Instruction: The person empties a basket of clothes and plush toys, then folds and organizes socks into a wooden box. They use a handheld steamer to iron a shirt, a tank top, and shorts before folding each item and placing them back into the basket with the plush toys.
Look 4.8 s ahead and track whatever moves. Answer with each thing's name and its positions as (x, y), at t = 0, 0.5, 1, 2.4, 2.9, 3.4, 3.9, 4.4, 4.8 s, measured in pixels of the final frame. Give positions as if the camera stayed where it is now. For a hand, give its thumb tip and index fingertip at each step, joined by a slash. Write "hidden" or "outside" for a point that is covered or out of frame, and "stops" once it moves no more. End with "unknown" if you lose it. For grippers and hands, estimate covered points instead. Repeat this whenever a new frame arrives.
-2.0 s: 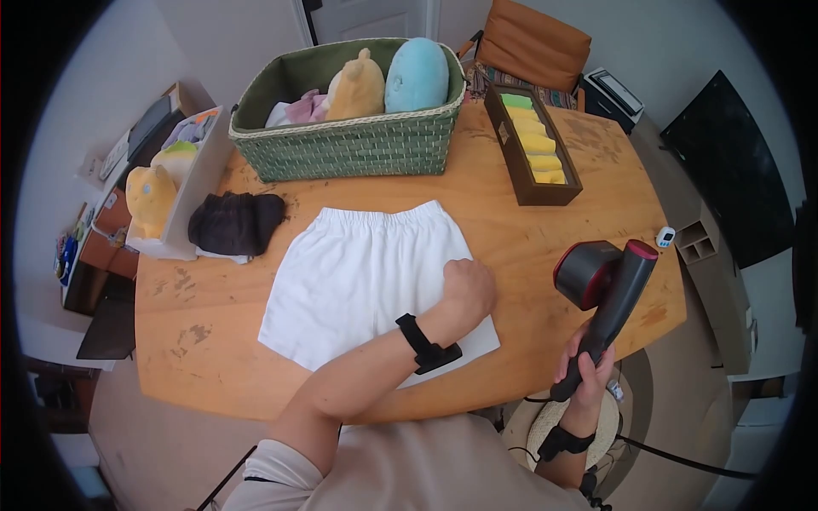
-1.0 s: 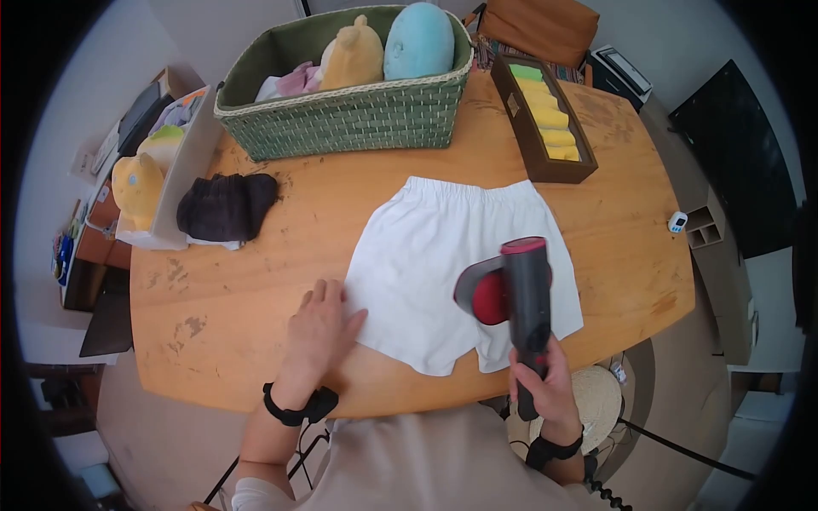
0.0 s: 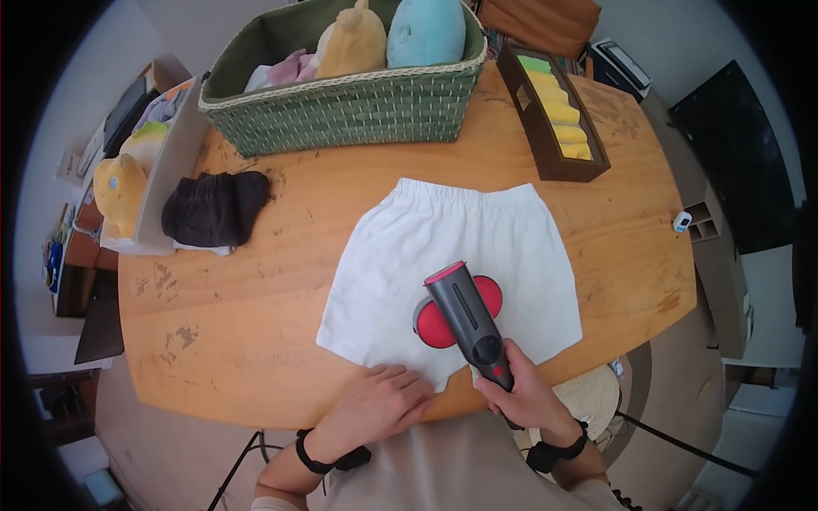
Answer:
white shorts with black stripes: (450, 255) (435, 287) (442, 277) (451, 277) (455, 275) (466, 264) (482, 257) (454, 273) (446, 272)
gray and red handheld steamer: (467, 319) (455, 263) (455, 209) (371, 329) (371, 284) (397, 227) (432, 192) (603, 183) (631, 194)
left hand: (427, 402)/(422, 394) (431, 393)/(423, 384) (432, 391)/(422, 384) (343, 356)/(330, 367) (344, 349)/(326, 359) (342, 343)/(325, 360) (343, 343)/(322, 358) (337, 337)/(319, 340) (292, 311)/(307, 305)
right hand: (474, 382)/(483, 361) (462, 312)/(465, 302) (455, 245)/(461, 247) (389, 381)/(397, 361) (377, 336)/(383, 324) (395, 265)/(399, 266) (425, 228)/(429, 231) (604, 235)/(580, 214) (633, 232)/(611, 206)

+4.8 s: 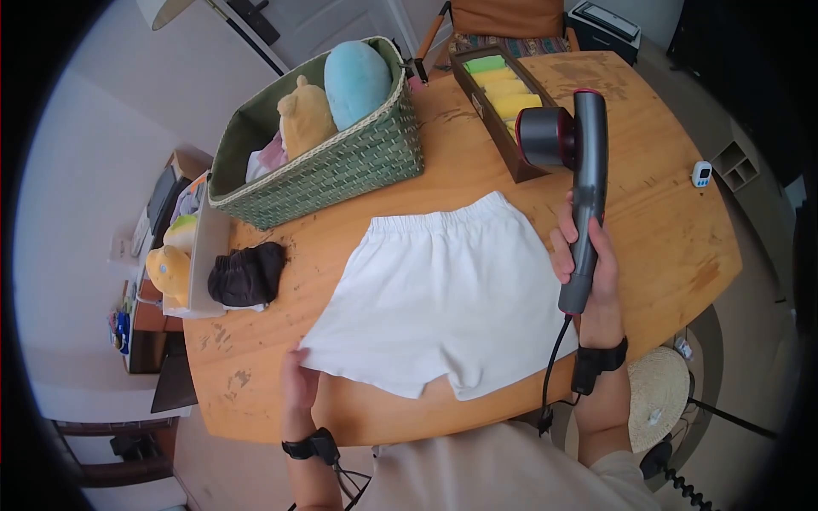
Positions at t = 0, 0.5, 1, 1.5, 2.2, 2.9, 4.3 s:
white shorts with black stripes: (441, 296) (273, 316) (424, 281) (417, 302) (440, 313) (426, 313) (407, 292)
gray and red handheld steamer: (583, 172) (597, 174) (606, 172) (598, 175) stops
left hand: (308, 348)/(321, 342) (166, 339)/(182, 287) (429, 352)/(423, 318) (393, 410)/(397, 393) (365, 317)/(373, 292) (316, 318)/(309, 321) (451, 396)/(469, 374)
right hand: (594, 217)/(566, 194) (609, 220)/(578, 193) (617, 213)/(587, 187) (608, 214)/(580, 189) unknown

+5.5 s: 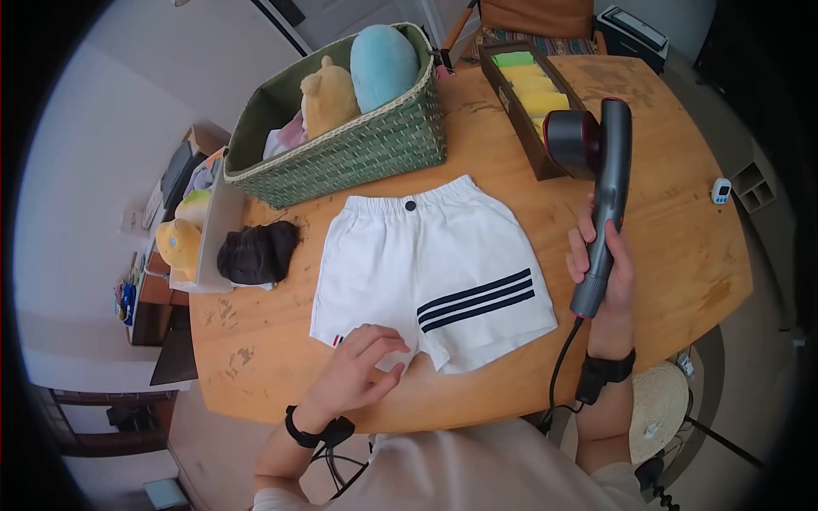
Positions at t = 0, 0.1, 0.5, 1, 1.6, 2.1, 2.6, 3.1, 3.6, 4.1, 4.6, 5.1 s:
white shorts with black stripes: (424, 275) (425, 274) (424, 274) (423, 279) (423, 279) (423, 279) (423, 279) (423, 289) (425, 293) (417, 292) (393, 285) (384, 287)
gray and red handheld steamer: (607, 179) (608, 178) (608, 177) (605, 179) (587, 182) (537, 194) (446, 312) (443, 351) (465, 392) (469, 358) (438, 298) (424, 250)
left hand: (399, 375)/(406, 360) (410, 368)/(420, 349) (379, 347)/(365, 321) (369, 353)/(354, 317) (423, 374)/(436, 362) (388, 375)/(383, 369) (375, 344)/(369, 342) (384, 303)/(364, 294) (386, 302)/(365, 295) (385, 302)/(365, 293) (377, 314)/(364, 294) (376, 317)/(363, 294)
right hand: (611, 220)/(589, 195) (611, 221)/(589, 195) (612, 222)/(590, 195) (605, 229)/(585, 199) (582, 231)/(575, 218) (540, 243)/(535, 235) (455, 374)/(462, 342) (455, 409)/(465, 383) (486, 444)/(495, 410) (472, 429)/(481, 392) (435, 358)/(449, 339) (417, 298)/(433, 288)

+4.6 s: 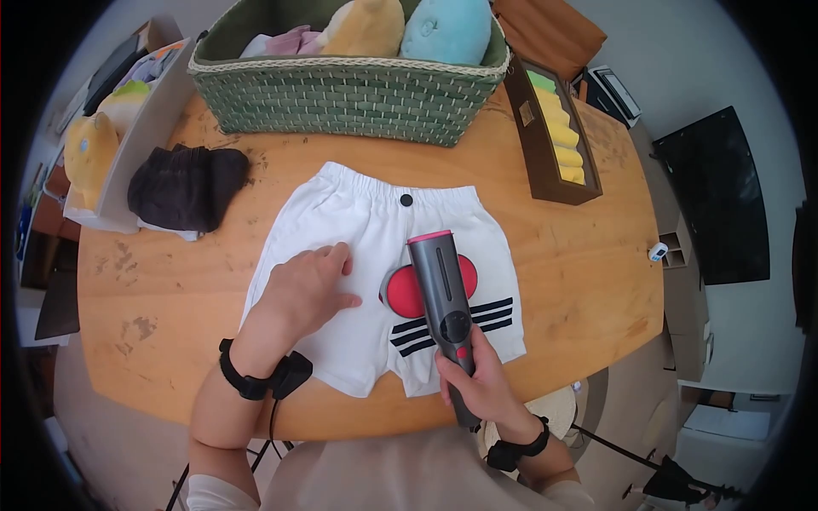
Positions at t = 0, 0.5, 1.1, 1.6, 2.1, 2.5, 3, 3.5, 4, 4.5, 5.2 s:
white shorts with black stripes: (381, 268) (384, 270) (396, 273) (406, 278) (418, 284) (412, 301) (507, 356) (507, 356) (392, 330) (373, 342) (341, 351)
gray and red handheld steamer: (441, 294) (442, 237) (460, 223) (493, 306) (527, 360) (530, 348) (575, 337) (465, 232) (502, 207) (380, 237) (397, 388)
left hand: (350, 300)/(339, 272) (348, 303)/(337, 272) (351, 271)/(341, 204) unknown
right hand: (436, 361)/(443, 340) (429, 292)/(438, 281) (452, 275)/(458, 263) (497, 365)/(499, 339) (529, 409)/(532, 385) (530, 400)/(534, 380) (559, 380)/(566, 354) (453, 282)/(460, 267) (485, 244)/(491, 237) (373, 290)/(387, 274) (424, 444)/(424, 412)

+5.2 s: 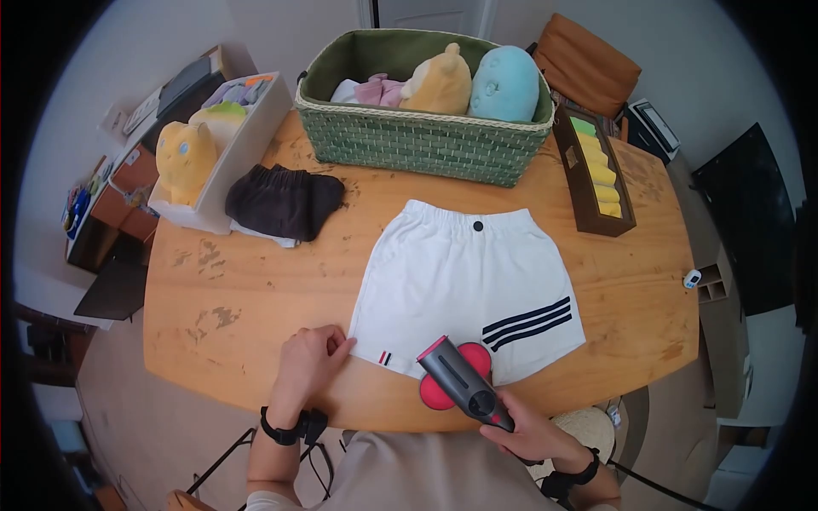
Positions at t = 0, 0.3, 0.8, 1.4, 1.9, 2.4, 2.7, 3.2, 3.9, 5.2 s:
white shorts with black stripes: (463, 287) (469, 290) (460, 290) (491, 280) (475, 284) (473, 291) (482, 289) (506, 285) (502, 292) (561, 298)
gray and red handheld steamer: (460, 381) (423, 341) (400, 296) (427, 225) (487, 234) (476, 247) (544, 253) (647, 297) (653, 290) (660, 289)
left hand: (351, 341)/(339, 350) (335, 332)/(334, 353) (351, 344)/(336, 355) (352, 344)/(335, 356) (352, 344)/(335, 355) (352, 345)/(334, 356) (352, 344)/(335, 355) (352, 343)/(334, 355) (351, 344)/(334, 356) (527, 374)/(524, 362)
right hand: (478, 429)/(480, 404) (441, 399)/(447, 373) (402, 344)/(412, 325) (421, 266)/(432, 255) (479, 280)/(485, 269) (472, 292)/(479, 282) (530, 310)/(544, 285) (635, 322)/(636, 317) (656, 301)/(640, 304) (538, 359)/(544, 366)

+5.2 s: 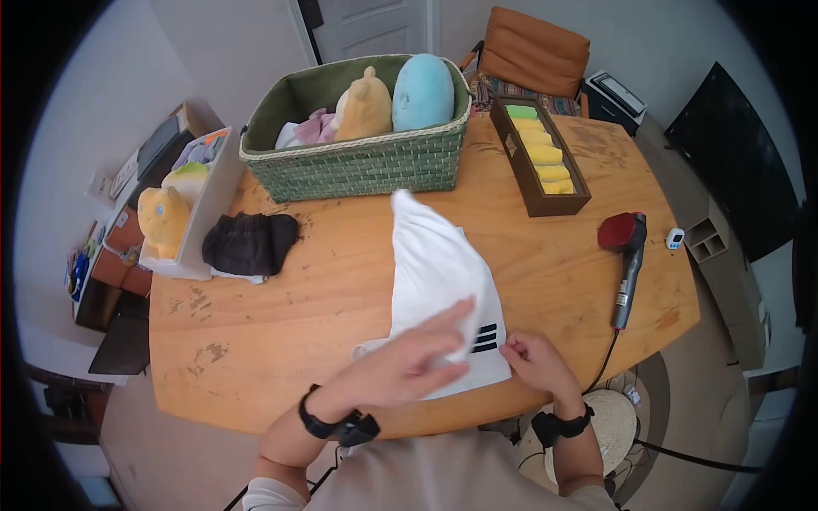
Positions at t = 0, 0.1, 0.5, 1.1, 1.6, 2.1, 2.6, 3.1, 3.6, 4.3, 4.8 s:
white shorts with black stripes: (441, 287) (458, 295) (458, 309) (442, 316) (439, 319) (442, 317) (433, 329) (432, 302) (431, 291) (361, 353) (374, 363)
left hand: (456, 368)/(457, 357) (496, 383)/(491, 368) (420, 404)/(415, 376) (430, 396)/(422, 381) (373, 406)/(390, 389) (383, 376)/(397, 367) (377, 355)/(391, 336) (395, 314)/(387, 277) (407, 330)/(414, 303) (327, 355)/(327, 325) (372, 366)/(347, 332)
right hand: (501, 353)/(511, 359) (507, 342)/(511, 351) (510, 329)/(517, 317) (419, 296)/(399, 255) (503, 379)/(482, 358) (505, 362)/(485, 347) (493, 349)/(486, 336) (478, 308)/(486, 270) (477, 327)/(457, 295) (414, 276)/(409, 244) (278, 174)/(294, 146)

